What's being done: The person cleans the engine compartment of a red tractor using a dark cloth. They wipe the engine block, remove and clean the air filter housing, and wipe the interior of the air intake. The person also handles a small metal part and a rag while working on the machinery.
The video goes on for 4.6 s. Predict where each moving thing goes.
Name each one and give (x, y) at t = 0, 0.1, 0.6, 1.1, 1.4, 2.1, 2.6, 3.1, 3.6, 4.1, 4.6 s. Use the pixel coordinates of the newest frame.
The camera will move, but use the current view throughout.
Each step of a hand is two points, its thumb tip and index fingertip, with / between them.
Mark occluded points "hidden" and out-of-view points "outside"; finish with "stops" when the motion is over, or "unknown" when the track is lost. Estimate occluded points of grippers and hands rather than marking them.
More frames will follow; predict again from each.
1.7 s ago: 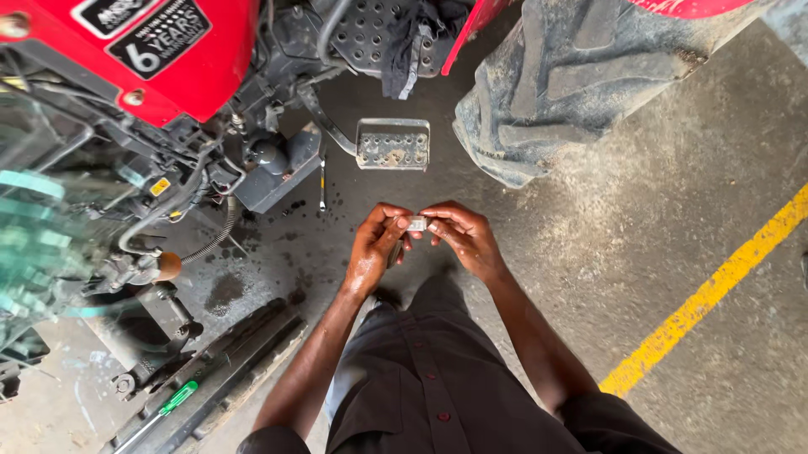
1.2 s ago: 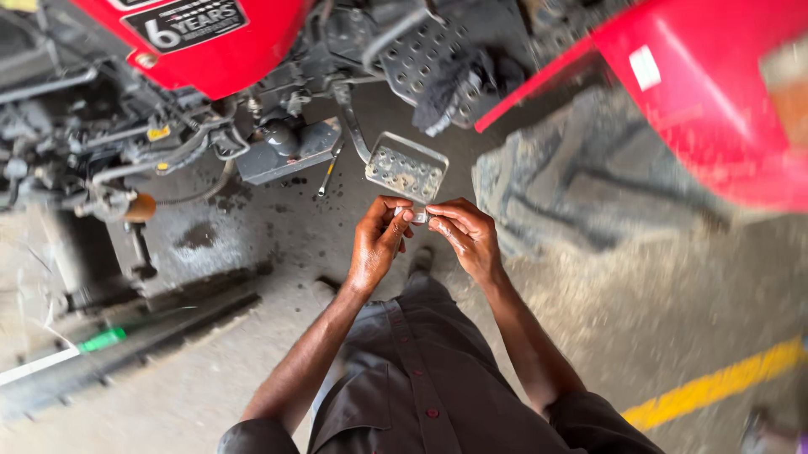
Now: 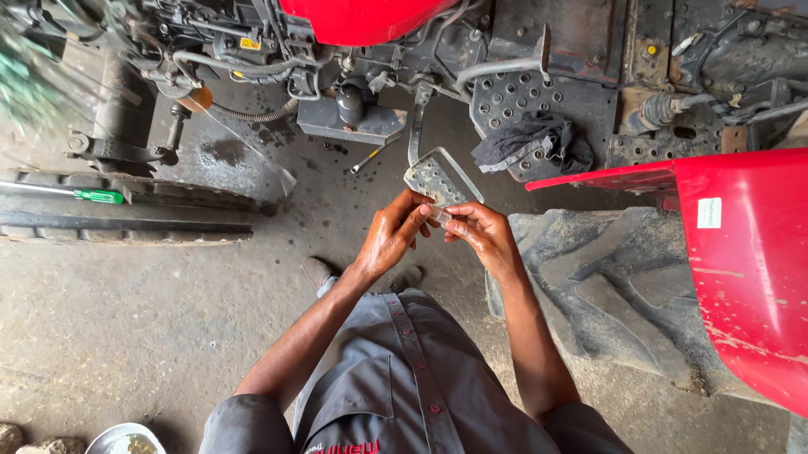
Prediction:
small cylindrical metal part: (438, 214) (439, 217) (448, 227) (455, 238) (469, 213) (417, 163) (392, 138) (355, 132) (361, 127) stops
left hand: (426, 206)/(432, 206) (421, 210)/(430, 209) (434, 226)/(435, 218) (447, 228)/(451, 224) (439, 215)/(447, 197) (442, 190)/(427, 162) (376, 148)/(378, 146) (351, 131)/(347, 116) (350, 130)/(343, 117) (401, 166)/(400, 153) (419, 199)/(421, 185)
right hand: (451, 222)/(446, 212) (450, 226)/(447, 215) (457, 239)/(456, 225) (461, 260)/(455, 224) (470, 233)/(482, 202) (440, 227)/(440, 210) (393, 137)/(392, 128) (363, 132)/(351, 122) (366, 128)/(367, 109) (439, 169)/(438, 167) (557, 131)/(563, 122)

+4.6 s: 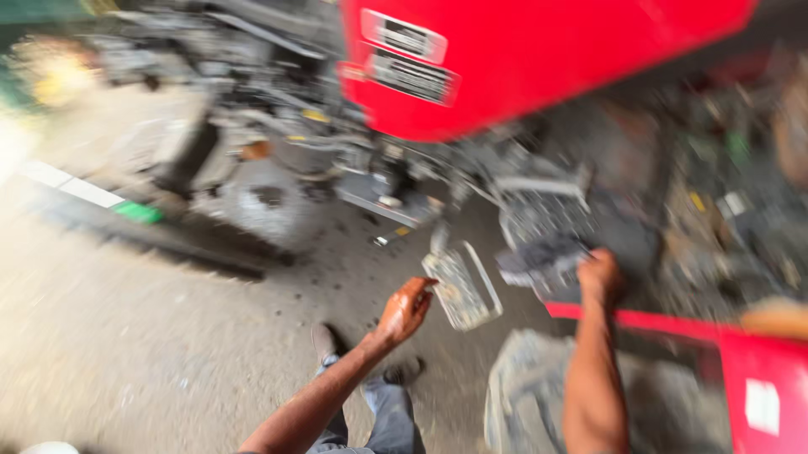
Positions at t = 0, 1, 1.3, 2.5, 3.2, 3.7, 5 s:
dark cloth: (555, 259) outside outside (53, 261) (77, 212) stops
green-handled screwdriver: (117, 204) (117, 204) (117, 204) (117, 204) (136, 196) (177, 134) hidden
left hand: (427, 294)/(432, 281) outside/(33, 452) outside outside/(4, 238) (10, 102)/(37, 108) (118, 73)/(135, 79) (143, 71)/(147, 75)
right hand: (585, 260)/(593, 253) outside outside (47, 172)/(53, 169) (118, 197)/(128, 193) (162, 116)/(161, 123) (165, 97)/(170, 105)

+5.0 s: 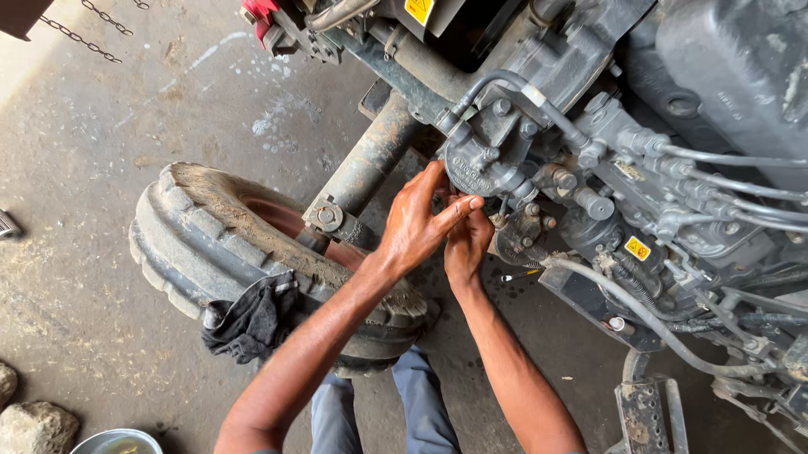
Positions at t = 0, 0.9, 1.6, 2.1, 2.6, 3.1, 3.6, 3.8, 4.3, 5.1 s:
green-handled screwdriver: hidden (461, 277) hidden hidden hidden (500, 266) (478, 285) (469, 292) (446, 311) (482, 343)
left hand: (480, 202)/(453, 178) (477, 206)/(445, 185) (473, 198)/(448, 193) (475, 204)/(449, 204) (477, 208)/(459, 209) (464, 206)/(459, 200) (460, 200)/(455, 195) (454, 193)/(452, 189) (450, 202)/(446, 202) (446, 197)/(446, 202)
right hand: (456, 206)/(446, 207) (455, 199)/(450, 215) (465, 205)/(449, 209) (467, 207)/(448, 210) (474, 213)/(466, 200) (471, 207)/(458, 198) (463, 212)/(451, 201) (457, 208)/(448, 193) (449, 216)/(445, 196) (463, 230)/(449, 238)

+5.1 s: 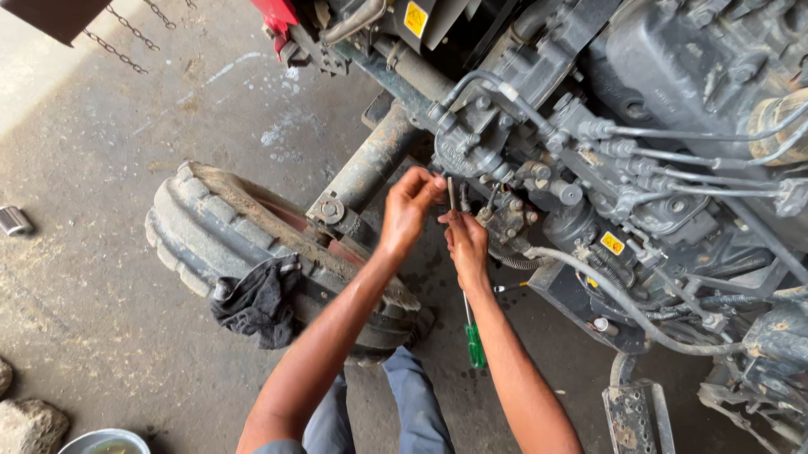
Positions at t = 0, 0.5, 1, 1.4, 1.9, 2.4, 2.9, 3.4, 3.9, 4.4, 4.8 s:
dark cloth: (259, 300) (259, 300) (266, 318) (183, 356) (241, 369) outside outside outside outside outside outside
green-handled screwdriver: (471, 324) (429, 294) (362, 322) (316, 278) (322, 286) stops
black rubber O-ring: hidden (332, 191) (201, 259) (93, 284) (273, 323) outside outside outside outside outside outside
left hand: (439, 181)/(438, 187) (317, 217)/(331, 218) (208, 283)/(215, 278) (85, 315)/(109, 309) (242, 303)/(255, 313) outside outside outside outside outside outside
right hand: (453, 213)/(441, 222) (396, 219)/(384, 219) (266, 260)/(262, 249) (226, 253)/(223, 247) (301, 294)/(292, 284) outside outside outside outside outside outside

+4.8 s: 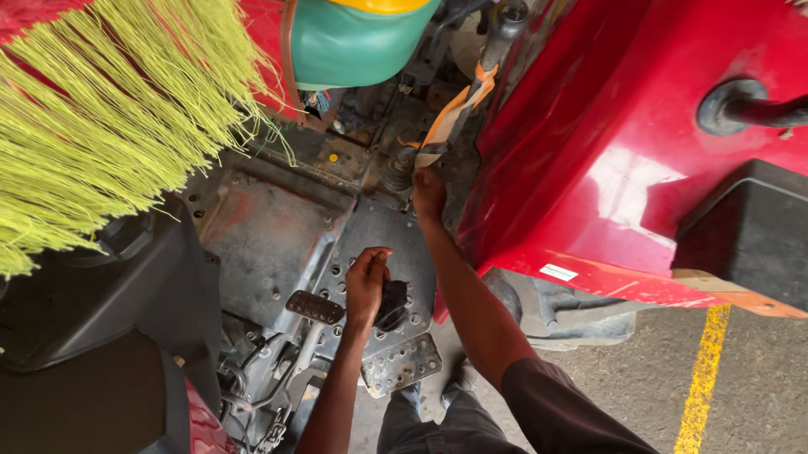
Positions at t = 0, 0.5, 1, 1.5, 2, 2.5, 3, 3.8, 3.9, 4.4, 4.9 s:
dark cloth: (393, 304) (394, 293) (410, 268) (398, 285) (388, 300) (384, 288) (398, 374) outside outside outside outside
black rubber O-ring: (410, 164) (410, 161) (410, 161) (410, 161) (402, 166) (396, 179) hidden hidden hidden hidden hidden
orange cloth ribbon: (452, 116) (448, 117) (450, 166) (485, 121) (485, 121) (485, 121) (485, 121) (485, 121) (485, 121) hidden hidden
left hand: (384, 255)/(390, 253) (388, 243)/(394, 241) (408, 217)/(414, 216) (386, 235)/(393, 233) (374, 252)/(381, 250) (334, 252)/(350, 244) (364, 294)/(369, 271) outside outside outside outside
right hand: (416, 172)/(419, 171) (445, 102)/(455, 107) (434, 200)/(440, 194) (407, 240)/(408, 232) (396, 198)/(400, 174) (412, 274)/(388, 269) (404, 359)/(398, 347) outside outside outside outside

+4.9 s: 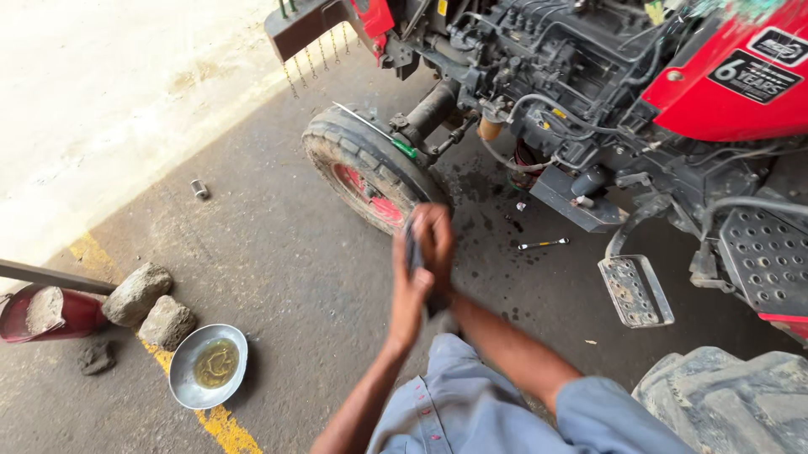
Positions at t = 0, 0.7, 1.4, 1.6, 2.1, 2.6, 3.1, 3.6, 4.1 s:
dark cloth: (417, 259) (397, 130) (256, 95) (205, 43) (153, 12) outside outside outside outside
left hand: (424, 268)/(405, 233) (340, 137)/(350, 141) (300, 80)/(308, 65) (220, 52)/(229, 35) outside outside outside outside outside
right hand: (418, 223)/(413, 220) (461, 101)/(456, 99) (285, 107)/(278, 110) (220, 64)/(213, 66) (148, 23)/(143, 21) outside outside outside outside

